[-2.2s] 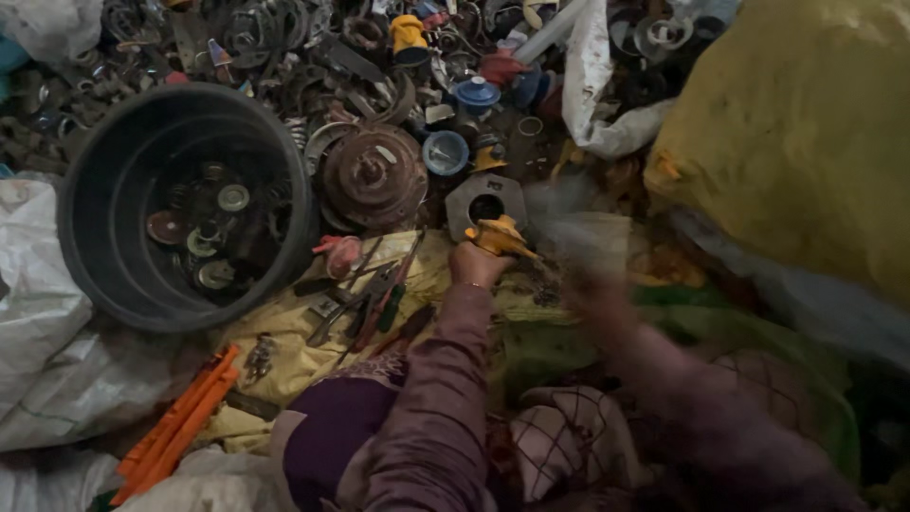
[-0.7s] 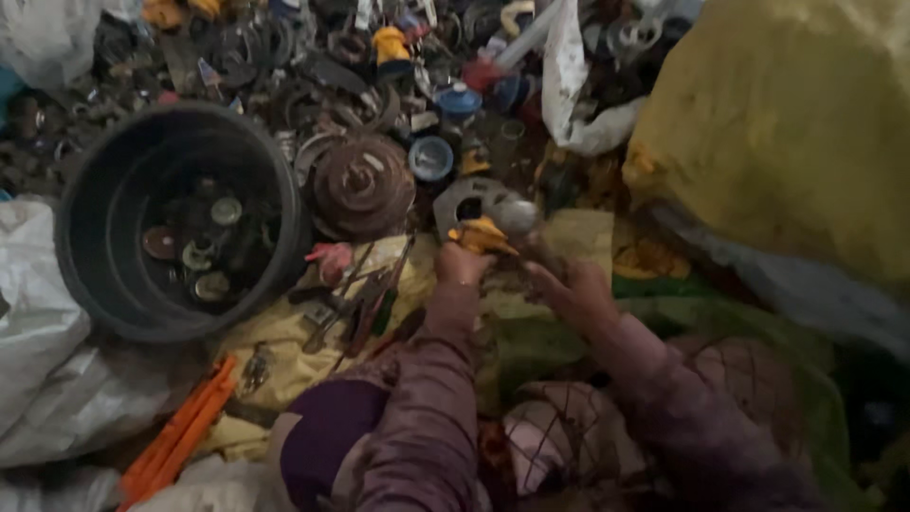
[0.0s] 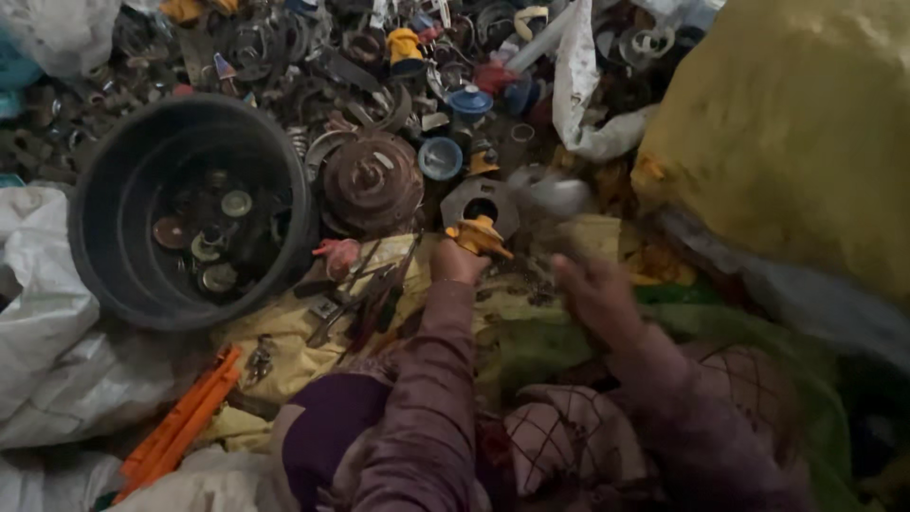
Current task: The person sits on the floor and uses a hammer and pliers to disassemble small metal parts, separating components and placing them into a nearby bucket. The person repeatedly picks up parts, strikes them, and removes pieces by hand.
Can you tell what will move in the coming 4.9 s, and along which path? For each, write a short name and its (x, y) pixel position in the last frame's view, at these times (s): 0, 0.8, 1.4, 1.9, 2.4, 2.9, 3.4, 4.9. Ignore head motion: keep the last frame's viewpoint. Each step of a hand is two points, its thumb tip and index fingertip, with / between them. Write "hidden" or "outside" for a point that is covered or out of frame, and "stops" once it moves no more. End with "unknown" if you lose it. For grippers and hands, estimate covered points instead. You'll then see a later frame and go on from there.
hammer with wooden handle: (555, 213) (703, 213) (603, 187) (529, 224) (501, 243) (715, 227) (587, 208) (574, 226)
yellow gas regulator body with nozzle: (478, 238) (483, 241) (479, 242) (479, 244) (477, 246) (480, 242) (477, 242) (433, 217)
left hand: (488, 256)/(465, 252) (491, 262)/(465, 248) (484, 264)/(455, 244) (484, 258)/(456, 239) (481, 262)/(448, 235) (489, 244)/(458, 233) (488, 260)/(456, 247) (441, 223)/(441, 225)
right hand: (561, 263)/(566, 232) (643, 289)/(619, 286) (597, 247)/(591, 263) (521, 251)/(529, 263) (520, 272)/(530, 267) (618, 266)/(603, 255) (577, 253)/(581, 261) (574, 283)/(586, 288)

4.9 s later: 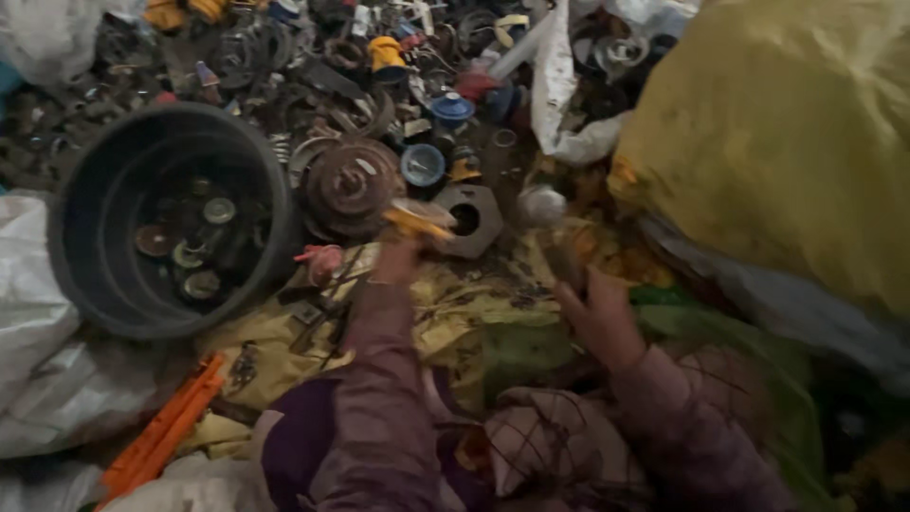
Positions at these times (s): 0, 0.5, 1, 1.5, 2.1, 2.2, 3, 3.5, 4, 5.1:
hammer with wooden handle: (552, 230) (519, 304) stops
yellow gas regulator body with nozzle: (419, 222) (388, 298) (450, 242) (443, 263) (463, 317) (463, 320) (456, 319) (457, 319) (459, 321) (461, 326)
dark round diaphragm disc: (424, 212) (383, 286) (452, 234) (449, 263) (470, 319) (471, 324) (466, 321) (467, 321) (470, 322) (472, 329)
left hand: (428, 228)/(428, 229) (407, 302)/(404, 293) (449, 256)/(428, 242) (410, 259)/(425, 243) (423, 281)/(454, 284) (428, 284)/(457, 289) (420, 285)/(448, 291) (421, 283)/(452, 292) (426, 292)/(458, 299) (433, 295)/(454, 295)
right hand: (558, 286)/(571, 291) (565, 237)/(577, 230) (533, 213)/(530, 194) (511, 287)/(510, 260) (491, 328)/(492, 298) (484, 333)/(482, 298) (468, 358)/(471, 334) (471, 360)/(468, 334) (464, 363)/(471, 331) (474, 350)/(472, 333)

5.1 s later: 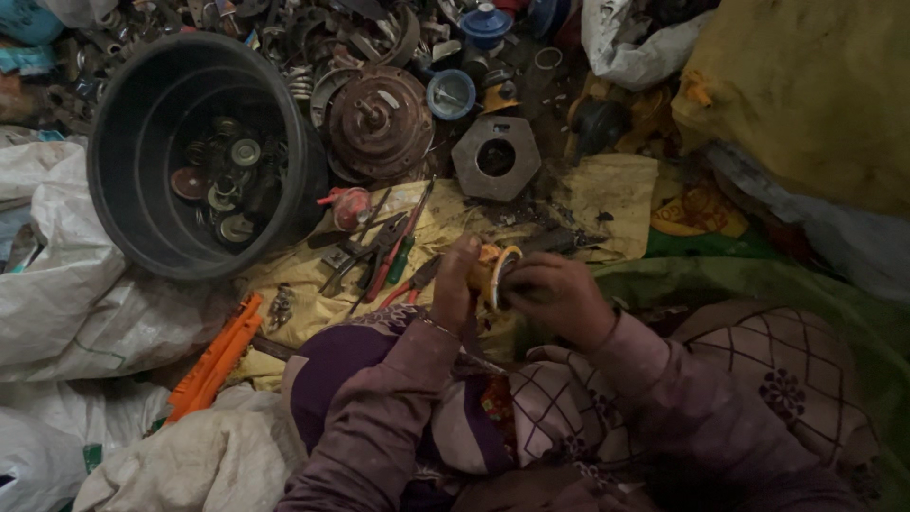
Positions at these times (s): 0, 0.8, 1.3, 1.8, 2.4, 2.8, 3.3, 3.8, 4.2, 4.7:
yellow gas regulator body with nozzle: (495, 274) (491, 268) (489, 264) (491, 264) (489, 265) (490, 264) (500, 266) (499, 270) (495, 276) (464, 248)
dark round diaphragm disc: (506, 277) (505, 268) (502, 266) (511, 263) (510, 264) (514, 265) (525, 267) (524, 272) (517, 277) (556, 256)
left hand: (466, 241)/(489, 241) (463, 240)/(482, 243) (456, 245)/(467, 260) (476, 257)/(482, 247) (473, 266)/(480, 248) (491, 274)/(482, 251) (501, 269)/(491, 248) (497, 279)/(489, 255) (484, 282)/(483, 257) (431, 239)/(449, 237)
right hand: (507, 299)/(505, 282) (505, 300)/(509, 280) (519, 280)/(522, 267) (509, 278)/(514, 262) (511, 279)/(511, 268) (519, 277)/(529, 273) (529, 273)/(537, 259) (523, 264)/(535, 257) (526, 268)/(523, 271) (572, 263)/(565, 254)

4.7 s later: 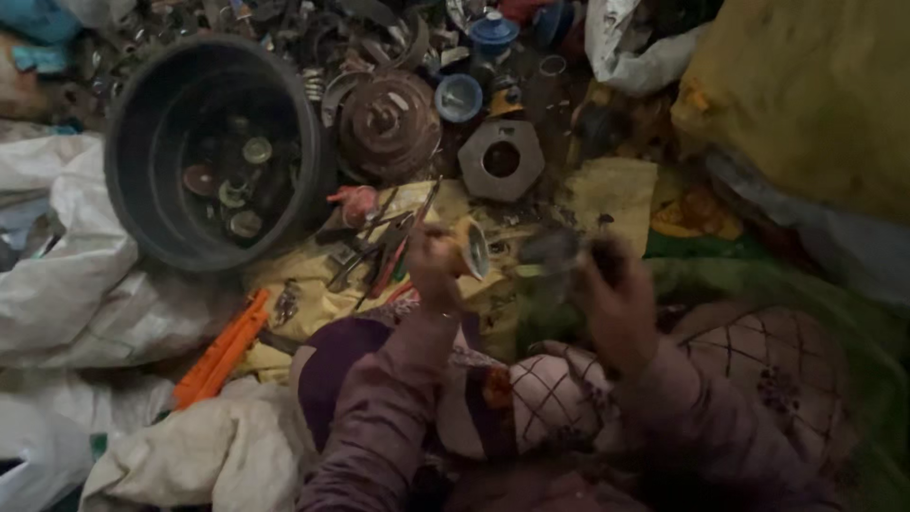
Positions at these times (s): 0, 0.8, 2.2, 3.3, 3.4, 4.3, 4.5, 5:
yellow gas regulator body with nozzle: (466, 249) (495, 215) (512, 275) (514, 267) (514, 269) (505, 253) (517, 232) (565, 215)
yellow ring-shaped housing: (506, 100) hidden hidden (494, 108) (482, 76) (439, 69) stops
left hand: (434, 239)/(451, 238) (443, 208)/(465, 196) (536, 102)/(540, 92) (474, 96)/(471, 99) (437, 56)/(433, 57) (452, 165)/(434, 164) (418, 227)/(392, 212) (398, 225)/(364, 207)
right hand: (573, 263)/(567, 255) (458, 139)/(461, 145) (536, 247)/(514, 259) (531, 241)/(510, 251) (527, 245)/(505, 256) (530, 233)/(504, 243) (538, 221)/(513, 229) (593, 198)/(564, 201)

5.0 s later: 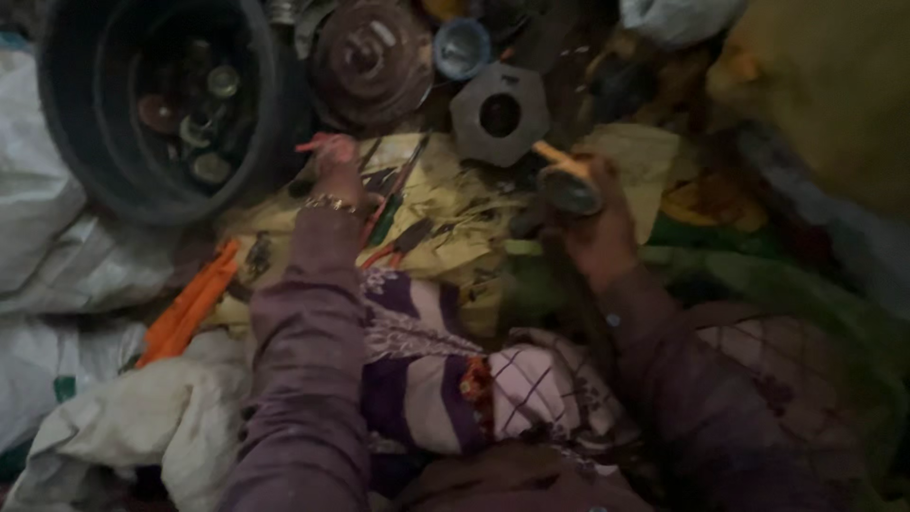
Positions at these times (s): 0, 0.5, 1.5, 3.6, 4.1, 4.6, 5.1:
yellow gas regulator body with nozzle: (569, 182) (602, 173) (588, 165) (565, 164) (571, 167) (597, 177) (589, 180)
left hand: (390, 175)/(354, 151) (429, 228)/(411, 210) (483, 271)/(491, 256) (600, 13)/outside (366, 270)/(358, 255) (477, 292)/(450, 295) (440, 177)/(420, 189)
right hand: (602, 165)/(570, 165) (638, 155)/(602, 158) (627, 145)/(589, 148) (595, 147)/(570, 149) (603, 141)/(570, 143) (628, 138)/(600, 143) (618, 163)/(596, 164)

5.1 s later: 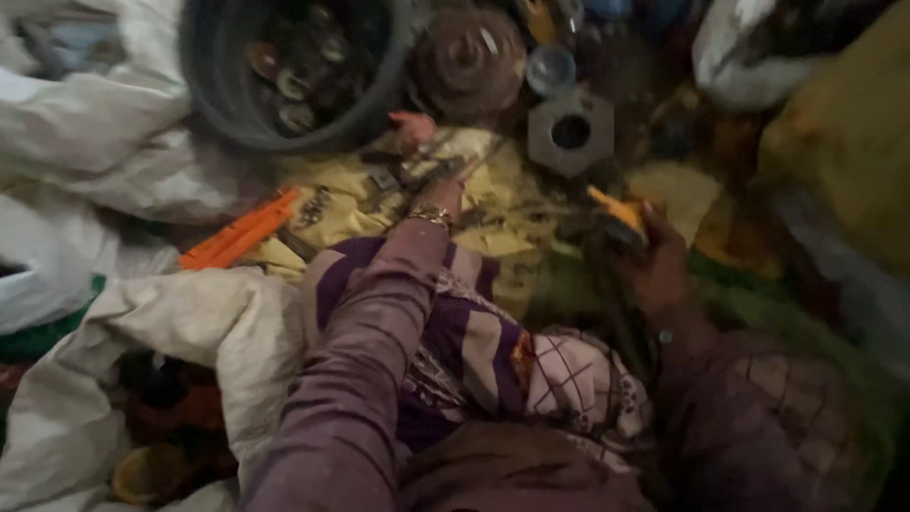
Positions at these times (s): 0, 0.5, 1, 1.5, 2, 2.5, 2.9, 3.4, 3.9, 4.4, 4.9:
hammer with wooden handle: (597, 267) (597, 267) (597, 267) (597, 267) (597, 267) (599, 254) (611, 206) (577, 176) (846, 145) (644, 123) (570, 146)
yellow gas regulator body with nozzle: (619, 218) (619, 216) (600, 214) (596, 222) (596, 219) (535, 153) (550, 155) (553, 144) (565, 149) (565, 146) (563, 153)
red-handled pliers: (465, 220) (462, 221) (533, 190) (571, 237) (555, 250) (501, 186) (517, 185) (526, 183) (528, 178) (523, 179) (525, 187)
left hand: (476, 190)/(453, 197) (484, 201)/(454, 210) (490, 221)/(499, 208) (547, 265)/(529, 278) (564, 283)/(530, 287) (516, 208)/(495, 224) (528, 201)/(507, 217) (548, 181)/(526, 210) (546, 188)/(529, 203) (548, 185)/(529, 202) (551, 190)/(523, 191)
right hand: (649, 208)/(628, 205) (661, 210)/(633, 200) (646, 206)/(617, 197) (637, 215)/(622, 208) (629, 218)/(631, 208) (600, 299)/(607, 257) (612, 280)/(628, 245) (591, 223)/(611, 230) (672, 196)/(663, 196) (653, 196)/(651, 224) (602, 200)/(611, 208)

